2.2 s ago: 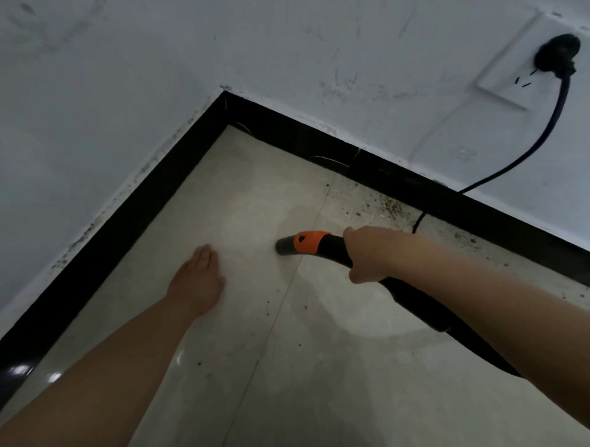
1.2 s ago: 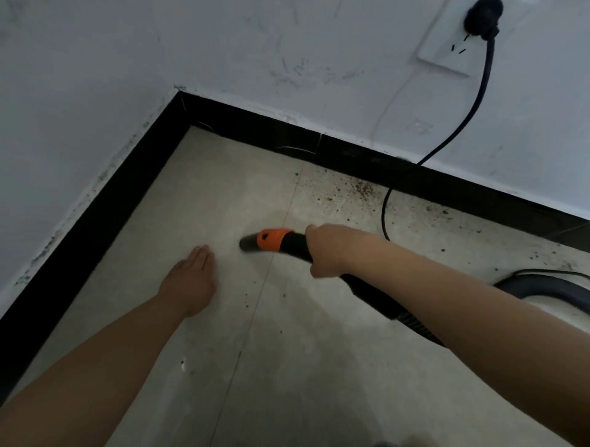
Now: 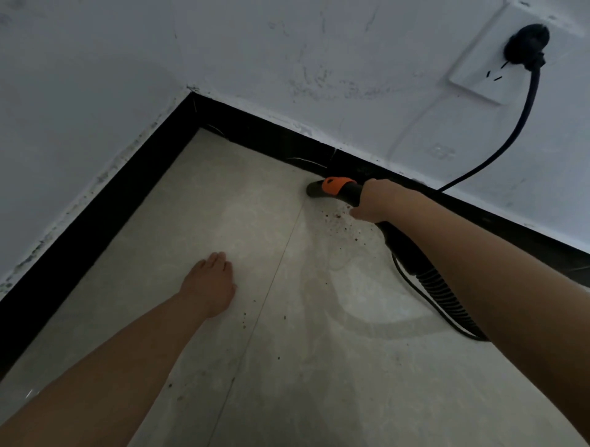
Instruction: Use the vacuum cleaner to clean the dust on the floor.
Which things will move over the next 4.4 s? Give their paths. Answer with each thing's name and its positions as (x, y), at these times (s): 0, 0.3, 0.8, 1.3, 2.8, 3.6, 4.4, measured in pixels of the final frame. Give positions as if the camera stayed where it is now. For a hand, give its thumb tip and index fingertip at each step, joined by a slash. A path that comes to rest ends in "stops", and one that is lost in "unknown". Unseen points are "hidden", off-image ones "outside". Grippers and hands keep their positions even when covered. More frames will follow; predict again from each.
vacuum hose with black and orange handle: (353, 194) (376, 213) (366, 231) (412, 262) (424, 232) (365, 198) (335, 183)
left hand: (233, 276)/(227, 252) (235, 264)/(225, 252) (253, 275)/(247, 245) (253, 269)/(248, 243) (277, 251)/(268, 227) (280, 242)/(271, 215) (264, 232)/(260, 210)
right hand: (352, 209)/(363, 198) (373, 228)/(386, 220) (366, 247)/(374, 233) (403, 279)/(417, 261) (423, 247)/(433, 238) (362, 213)/(378, 200) (335, 201)/(347, 187)

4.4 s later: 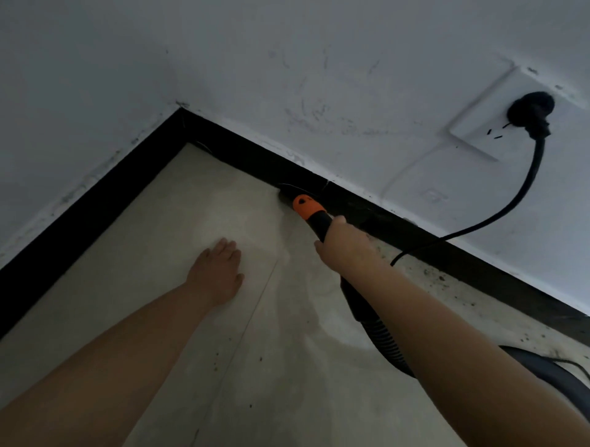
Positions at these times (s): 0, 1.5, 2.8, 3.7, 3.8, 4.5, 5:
vacuum hose with black and orange handle: (321, 223) (435, 312) (414, 292) (406, 299) (424, 308) (418, 339) (385, 360)
left hand: (242, 267)/(240, 241) (290, 311)/(293, 286) (285, 306)/(279, 271) (277, 306)/(272, 271) (274, 309)/(269, 274) (269, 313)/(267, 277) (258, 319)/(257, 280)
right hand: (319, 242)/(333, 228) (425, 327)/(444, 321) (407, 307)/(419, 300) (398, 315)/(410, 307) (414, 321)/(427, 315) (408, 357)/(421, 345) (382, 381)/(395, 362)

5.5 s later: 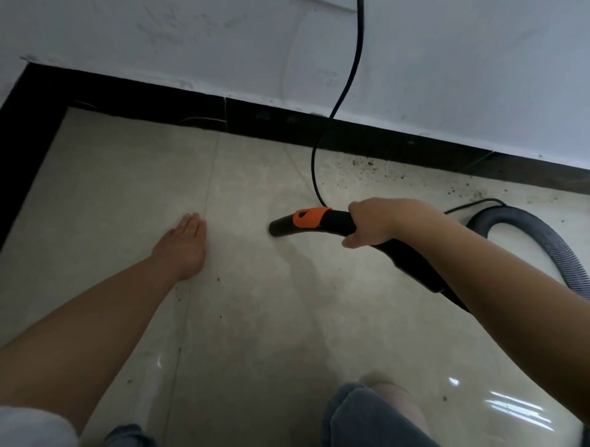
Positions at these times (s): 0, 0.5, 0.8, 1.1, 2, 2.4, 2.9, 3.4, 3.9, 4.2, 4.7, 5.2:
vacuum hose with black and orange handle: (339, 222) (292, 256) (234, 276) (229, 285) (437, 234) (416, 212) (403, 218) (446, 220) (406, 199) (409, 174) (437, 185) (414, 188)
black power cord: (315, 187) (315, 187) (315, 187) (315, 187) (315, 187) (315, 187) (315, 187) (316, 186) (278, 197) (276, 198) (271, 205) (273, 210)
left hand: (200, 240)/(198, 214) (155, 263)/(161, 231) (128, 282)/(134, 246) (111, 288)/(117, 250) (285, 233)/(280, 209) (345, 175)/(336, 198) (372, 169)/(362, 181) (337, 186)/(326, 188) (293, 203)/(291, 190) (298, 204)/(294, 186) (293, 215)/(288, 192) (297, 217)/(291, 194)
right hand: (339, 241)/(347, 223) (302, 272)/(302, 250) (251, 285)/(246, 262) (247, 297)/(241, 271) (423, 252)/(441, 246) (407, 224)/(437, 213) (428, 253)/(437, 247) (463, 241)/(471, 248) (420, 214)/(436, 222) (418, 191)/(431, 200) (445, 200)/(457, 214) (420, 206)/(432, 220)

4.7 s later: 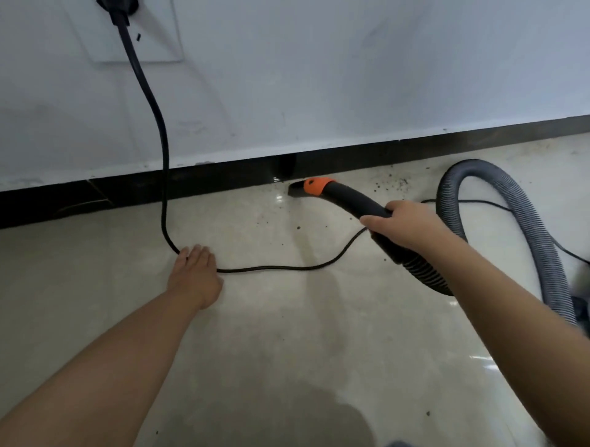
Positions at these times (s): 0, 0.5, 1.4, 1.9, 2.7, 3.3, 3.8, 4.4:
vacuum hose with black and orange handle: (348, 199) (328, 208) (271, 213) (239, 231) (214, 212) (273, 221) (316, 246) (334, 215)
black power cord: (195, 265) (198, 270) (184, 271) (167, 280) (150, 291) (186, 284) (198, 291) (207, 286)
left hand: (219, 270)/(209, 245) (225, 271)/(214, 245) (211, 272)/(198, 247) (190, 283)/(176, 257) (172, 292)/(153, 268) (197, 280)/(190, 257) (217, 277)/(215, 253) (230, 278)/(222, 251)
right hand: (360, 214)/(378, 222) (339, 227)/(357, 235) (281, 231)/(301, 230) (253, 247)/(275, 249) (225, 223)/(247, 223) (289, 234)/(311, 237) (332, 258)/(354, 260) (343, 231)/(361, 235)

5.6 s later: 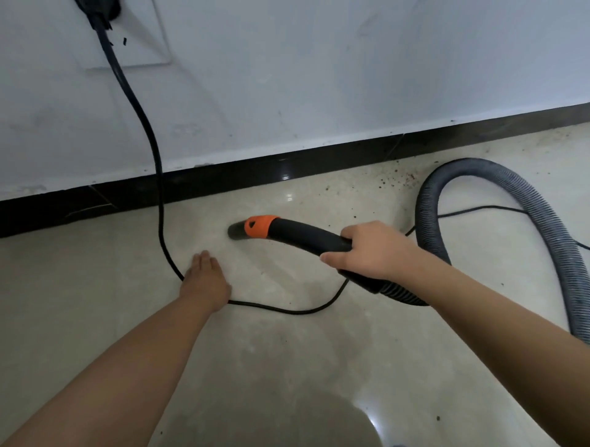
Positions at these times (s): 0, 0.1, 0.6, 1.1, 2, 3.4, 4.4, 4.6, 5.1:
vacuum hose with black and orange handle: (302, 236) (299, 213) (316, 198) (344, 241) (361, 256) (351, 228) (382, 202) (358, 190) (380, 229)
black power cord: (205, 294) (203, 293) (199, 288) (214, 295) (220, 297) (242, 291) (243, 283) (239, 276) (241, 275)
left hand: (225, 280)/(206, 252) (222, 278)/(203, 252) (221, 271)/(205, 244) (236, 282)/(225, 252) (237, 292)/(232, 252) (258, 279)/(257, 246) (261, 276)/(256, 249) (254, 270)/(251, 243) (256, 270)/(256, 243)
right hand: (318, 252)/(345, 256) (311, 230)/(334, 233) (329, 206)/(353, 206) (358, 253)/(379, 256) (377, 276)/(400, 278) (367, 250)/(374, 242) (392, 231)/(406, 226) (369, 216)/(381, 209) (396, 260)/(411, 252)

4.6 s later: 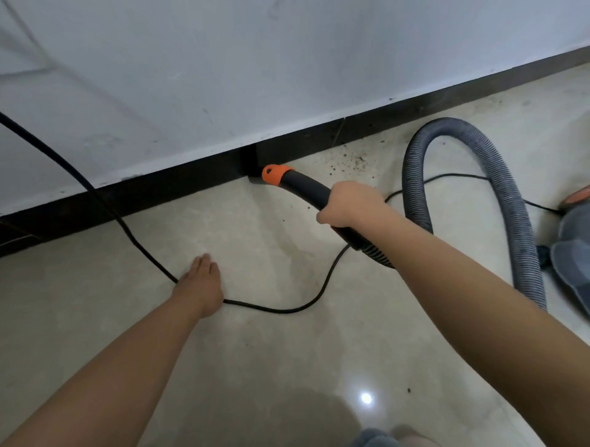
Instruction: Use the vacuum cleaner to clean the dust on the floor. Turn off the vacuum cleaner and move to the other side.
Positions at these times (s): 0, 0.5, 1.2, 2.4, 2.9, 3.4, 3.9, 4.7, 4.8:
vacuum hose with black and orange handle: (307, 188) (333, 225) (372, 225) (394, 278) (393, 273) (548, 197) hidden hidden hidden
black power cord: (199, 293) (200, 290) (208, 290) (217, 291) (332, 231) stops
left hand: (216, 284)/(210, 256) (217, 284)/(215, 255) (229, 284)/(226, 256) (247, 278)/(246, 255) (262, 268)/(272, 262) (422, 140)/(386, 177) unknown
right hand: (322, 212)/(333, 204) (353, 254)/(366, 243) (387, 255)/(404, 249) (422, 314)/(439, 307) (410, 306)/(432, 304) (574, 270)/outside unknown

